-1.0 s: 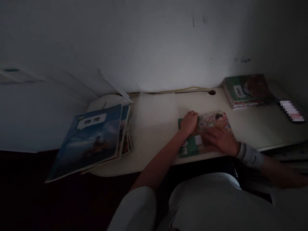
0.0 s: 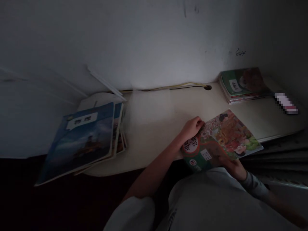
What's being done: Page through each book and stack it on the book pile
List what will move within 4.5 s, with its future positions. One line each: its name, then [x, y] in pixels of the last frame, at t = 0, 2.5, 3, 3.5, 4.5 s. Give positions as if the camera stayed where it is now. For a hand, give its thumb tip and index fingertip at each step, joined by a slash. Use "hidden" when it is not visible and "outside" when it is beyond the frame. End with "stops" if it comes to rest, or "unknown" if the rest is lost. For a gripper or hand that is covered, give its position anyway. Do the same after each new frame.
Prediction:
green illustrated textbook: [221, 140] [244, 82] [242, 82] [244, 83] [244, 83]
clear plastic book cover: [149, 117] hidden [154, 117] [183, 125] [195, 125]
left hand: [203, 122]/[202, 126] [208, 103]/[208, 96] [165, 130]/[158, 121] [188, 139]/[191, 139] [190, 128]/[185, 114]
right hand: [219, 159]/[214, 150] [231, 93]/[231, 87] [228, 96]/[228, 87] [200, 121]/[197, 112] [205, 123]/[201, 111]

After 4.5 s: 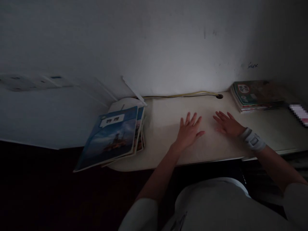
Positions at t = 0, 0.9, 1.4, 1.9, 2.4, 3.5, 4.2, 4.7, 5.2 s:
blue physics textbook: [110, 137] [110, 139] [110, 134] [183, 116] [206, 124] [206, 127] [203, 132] [196, 131] [195, 132]
clear plastic book cover: [207, 132] [208, 131] [208, 131] [208, 131] [208, 131] hidden hidden [227, 130] [229, 130]
left hand: [202, 133]/[198, 120] [137, 127]/[122, 126] [122, 134]/[124, 136] [179, 107]/[179, 111] [207, 117]/[204, 123] [176, 126]/[180, 126] [177, 135]/[173, 125] [218, 149]/[220, 136] [216, 147]/[218, 137]
right hand: [216, 130]/[213, 118] [220, 123]/[219, 114] [219, 123]/[218, 116] [219, 123]/[218, 116] [219, 122]/[218, 116] [231, 112]/[231, 115] [229, 117]/[227, 112] [226, 129]/[226, 119] [230, 136]/[229, 128]

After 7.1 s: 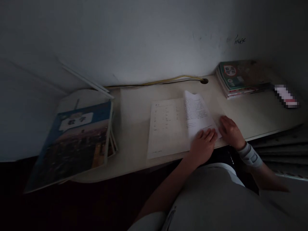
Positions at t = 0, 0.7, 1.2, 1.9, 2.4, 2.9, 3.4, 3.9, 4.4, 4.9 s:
left hand: [214, 143]/[217, 135] [226, 149]/[217, 131] [197, 106]/[197, 100] [191, 97]/[191, 96] [195, 100]/[197, 103] [199, 106]/[205, 101] [193, 97]/[198, 95] [199, 115]/[192, 104] [195, 119]/[193, 107] [200, 118]/[196, 108]
right hand: [221, 127]/[219, 119] [223, 124]/[219, 116] [214, 131]/[210, 124] [215, 130]/[212, 123] [215, 130]/[212, 125] [215, 131]/[212, 125] [214, 131]/[212, 125] [225, 122]/[223, 114] [207, 152]/[204, 128] [205, 146]/[200, 131]

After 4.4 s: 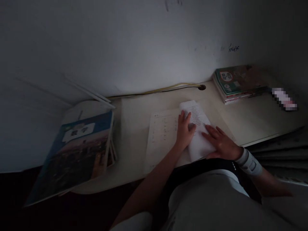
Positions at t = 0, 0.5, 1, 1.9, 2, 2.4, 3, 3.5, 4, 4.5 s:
blue physics textbook: [182, 135] [183, 136] [184, 135] [187, 136] [187, 136] [189, 136] [191, 135] [190, 134] [194, 136] [192, 133]
clear plastic book cover: [212, 128] [213, 129] [214, 130] [214, 130] [214, 130] [213, 131] [187, 141] [186, 139] [189, 139] [193, 137]
left hand: [193, 125]/[191, 113] [198, 124]/[194, 114] [194, 121]/[191, 112] [202, 126]/[198, 117] [201, 124]/[197, 116] [205, 125]/[199, 116] [141, 138]/[141, 137] [146, 139]/[148, 132] [147, 139]/[146, 132] [197, 140]/[194, 128]
right hand: [206, 159]/[202, 135] [204, 153]/[199, 138] [203, 155]/[197, 144] [209, 148]/[201, 139] [209, 146]/[201, 139] [215, 144]/[206, 136] [208, 150]/[196, 145] [204, 153]/[194, 150] [210, 152]/[201, 147] [218, 146]/[209, 137]

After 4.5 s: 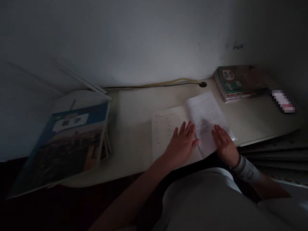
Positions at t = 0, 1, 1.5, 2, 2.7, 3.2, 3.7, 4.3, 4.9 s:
blue physics textbook: [192, 130] [191, 129] [188, 129] [183, 130] [185, 127] [181, 128] [191, 129] [179, 98] [186, 102]
clear plastic book cover: [192, 133] [191, 132] [184, 133] [176, 135] [180, 130] [181, 130] [191, 129] [179, 98] [186, 102]
left hand: [195, 137]/[193, 124] [200, 115]/[193, 104] [163, 122]/[167, 115] [148, 130]/[153, 123] [147, 124]/[150, 124] [156, 113]/[159, 116] [173, 114]/[172, 114] [144, 107]/[146, 101] [165, 125]/[167, 122]
right hand: [216, 144]/[208, 134] [224, 123]/[223, 113] unknown

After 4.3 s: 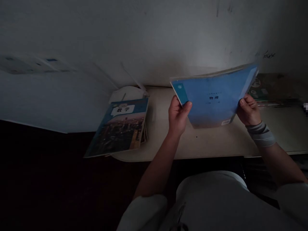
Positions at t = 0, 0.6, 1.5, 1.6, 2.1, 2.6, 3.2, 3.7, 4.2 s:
blue physics textbook: [214, 99] [215, 103] [180, 111] [169, 126] [208, 112] [221, 110] [221, 109] [221, 108] [218, 131]
clear plastic book cover: [214, 99] [215, 103] [188, 107] [177, 123] [210, 113] [223, 108] [223, 107] [223, 105] [222, 126]
left hand: [190, 104]/[188, 99] [194, 121]/[195, 119] unknown
right hand: [241, 100]/[236, 100] [244, 103]/[237, 102] [230, 99]/[223, 101] [230, 95]/[225, 99] [230, 108]/[228, 106] [243, 112]/[237, 110] [256, 103]/[253, 106] [255, 100]/[246, 96] [261, 98]/[241, 105]

